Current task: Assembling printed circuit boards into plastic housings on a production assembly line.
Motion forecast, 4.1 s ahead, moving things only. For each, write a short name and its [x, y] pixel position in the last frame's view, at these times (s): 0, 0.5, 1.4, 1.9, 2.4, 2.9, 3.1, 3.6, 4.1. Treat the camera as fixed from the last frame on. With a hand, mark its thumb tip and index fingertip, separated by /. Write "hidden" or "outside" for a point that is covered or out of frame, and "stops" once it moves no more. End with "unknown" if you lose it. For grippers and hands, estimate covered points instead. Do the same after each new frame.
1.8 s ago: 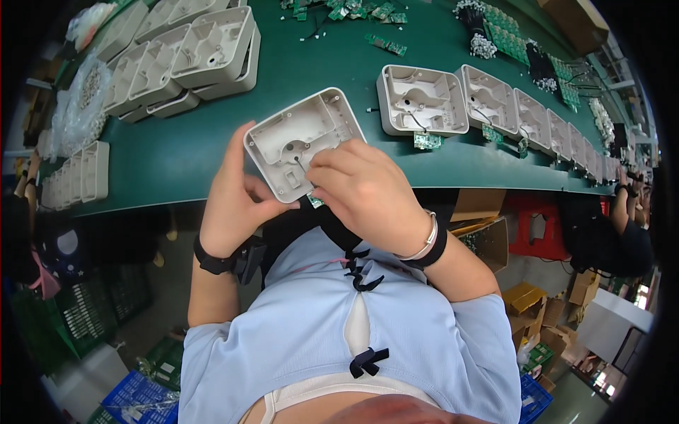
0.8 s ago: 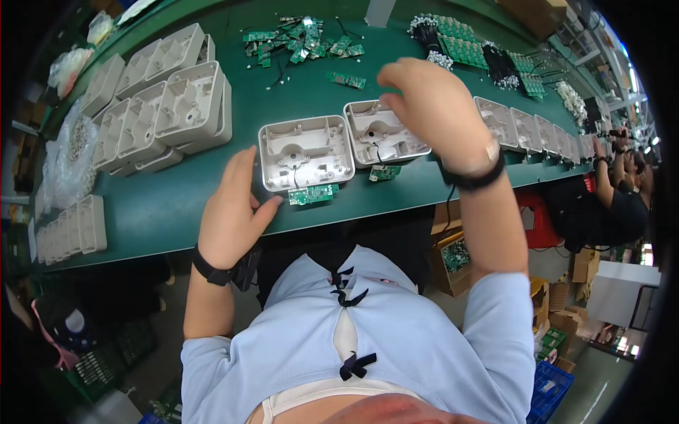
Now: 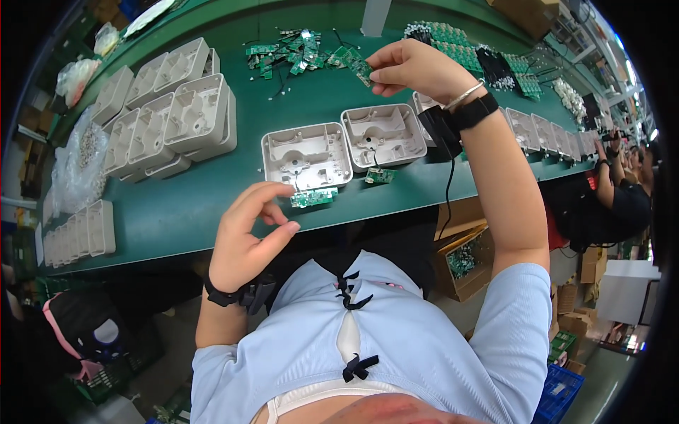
green circuit board: [362, 71] [335, 172] [259, 206] [263, 201] [337, 169] [330, 193] [338, 195] [321, 183] [338, 184]
black cable with white connectors: hidden hidden hidden hidden [421, 122] [406, 160] [389, 173] [423, 176] [399, 209]
left hand: [288, 231]/[290, 191] [337, 189]/[343, 168] [263, 215]/[268, 196] [268, 209]/[274, 190] [335, 178]/[347, 175] [335, 198]/[351, 188] [335, 199]/[350, 187] [322, 187]/[317, 163] [341, 192]/[343, 158]
right hand: [371, 76]/[366, 69] [361, 190]/[354, 175] [477, 76]/[480, 74] [489, 71]/[492, 78] [476, 140]/[481, 140] [419, 153]/[405, 159] [361, 191]/[347, 171] [383, 184]/[389, 180] [354, 188]/[362, 185]

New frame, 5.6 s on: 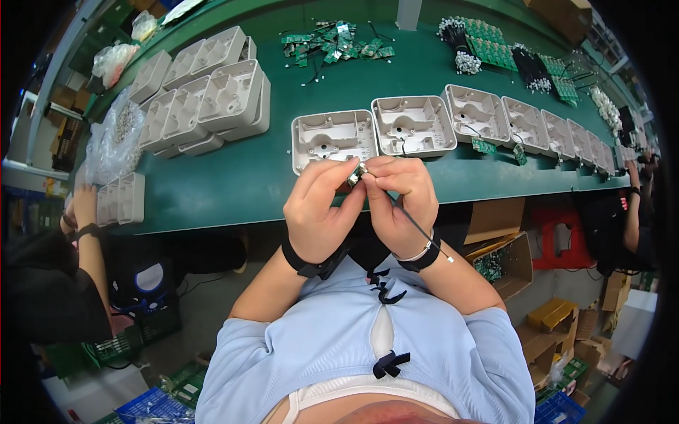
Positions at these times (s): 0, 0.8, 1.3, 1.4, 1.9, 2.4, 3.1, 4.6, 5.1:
white plastic housing: [231, 94] [231, 94] [231, 94] [231, 94] [233, 90] [244, 177] [243, 187] [253, 198] [248, 197]
green circuit board: [356, 176] [355, 185] [336, 183] [330, 188] [480, 145] [487, 138] [388, 137] [285, 177] [275, 205]
black cable with white connectors: [412, 220] [420, 200] [394, 184] [401, 187] [506, 152] [506, 132] [342, 160] [256, 199] [248, 203]
left hand: [360, 181]/[354, 156] [354, 200]/[356, 171] [334, 194]/[331, 165] [327, 202]/[322, 167] [251, 117]/[239, 110] [245, 229]/[234, 218] [251, 233]/[201, 192] [267, 241]/[218, 193] [263, 238]/[211, 190]
right hand: [361, 177]/[376, 179] [360, 187]/[373, 187] [409, 205]/[397, 203] [433, 209]/[410, 214] [508, 163]/[503, 147] [514, 145]/[505, 133] [315, 173]/[308, 163] [277, 212]/[274, 204] [275, 204]/[263, 194]

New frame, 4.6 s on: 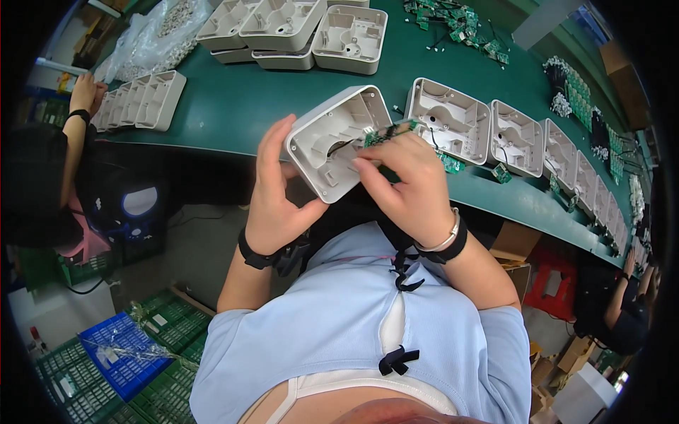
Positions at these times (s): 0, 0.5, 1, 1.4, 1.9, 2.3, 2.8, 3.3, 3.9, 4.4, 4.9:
white plastic housing: [448, 119] [448, 119] [448, 119] [448, 119] [448, 119] [448, 119] [448, 119] [445, 121] [496, 153] [507, 161] [507, 161]
white plastic housing: [337, 141] [333, 138] [331, 134] [330, 132] [345, 111] [350, 105] [357, 110] [353, 99] [422, 131] [439, 136] [439, 136]
green circuit board with cable: [451, 163] [451, 163] [451, 163] [451, 163] [451, 163] [451, 163] [451, 163] [440, 161] [492, 192] [499, 197] [499, 197]
green circuit board: [388, 132] [363, 159] [340, 185] [334, 186] [338, 172] [340, 163] [343, 152] [343, 140] [411, 173] [428, 177] [428, 177]
black cable with white connectors: [344, 144] [344, 147] [331, 163] [326, 154] [333, 142] [337, 133] [343, 123] [339, 116] [406, 146] [425, 154] [425, 154]
white plastic housing: [517, 139] [517, 139] [517, 139] [517, 139] [517, 139] [517, 139] [517, 139] [517, 147] [548, 171] [554, 177] [554, 177]
white plastic housing: [559, 155] [559, 155] [559, 155] [559, 155] [559, 155] [559, 155] [559, 155] [559, 157] [574, 170] [585, 180] [585, 180]
white plastic housing: [585, 180] [585, 180] [585, 180] [585, 180] [585, 180] [585, 180] [585, 180] [587, 186] [598, 194] [604, 200] [604, 200]
white plastic housing: [602, 200] [602, 200] [602, 200] [602, 200] [602, 200] [602, 200] [602, 200] [605, 207] [613, 212] [616, 217] [616, 217]
white plastic housing: [612, 215] [612, 215] [612, 215] [612, 215] [612, 215] [612, 215] [612, 215] [617, 222] [622, 226] stops
white plastic housing: [620, 227] [620, 227] [620, 227] [620, 227] [620, 227] [620, 227] [620, 227] [623, 236] [628, 238] [631, 243] [631, 243]
green circuit board with cable: [501, 173] [501, 173] [501, 173] [501, 173] [501, 173] [501, 173] [501, 173] [496, 181] [532, 201] stops
green circuit board with cable: [573, 202] [573, 202] [573, 202] [573, 202] [573, 202] [573, 202] [573, 202] [573, 206] [585, 211] [592, 212] [600, 214]
left hand: [329, 195]/[291, 120] [327, 190]/[284, 114] [321, 190]/[275, 118] [312, 188]/[276, 113] [283, 151]/[290, 99] [287, 141]/[296, 96] [290, 141]/[306, 90] [288, 131]/[306, 86] [350, 160]/[367, 110] [374, 96]/[388, 72] outside
right hand: [363, 167]/[365, 158] [371, 159]/[372, 144] [349, 198]/[346, 188] [344, 182]/[339, 166] [322, 160]/[322, 154] [318, 150]/[320, 141] [529, 147]/[545, 142] [531, 158]/[532, 161] [555, 175]/[556, 178] [578, 211]/[587, 203] [563, 259]/[580, 240]

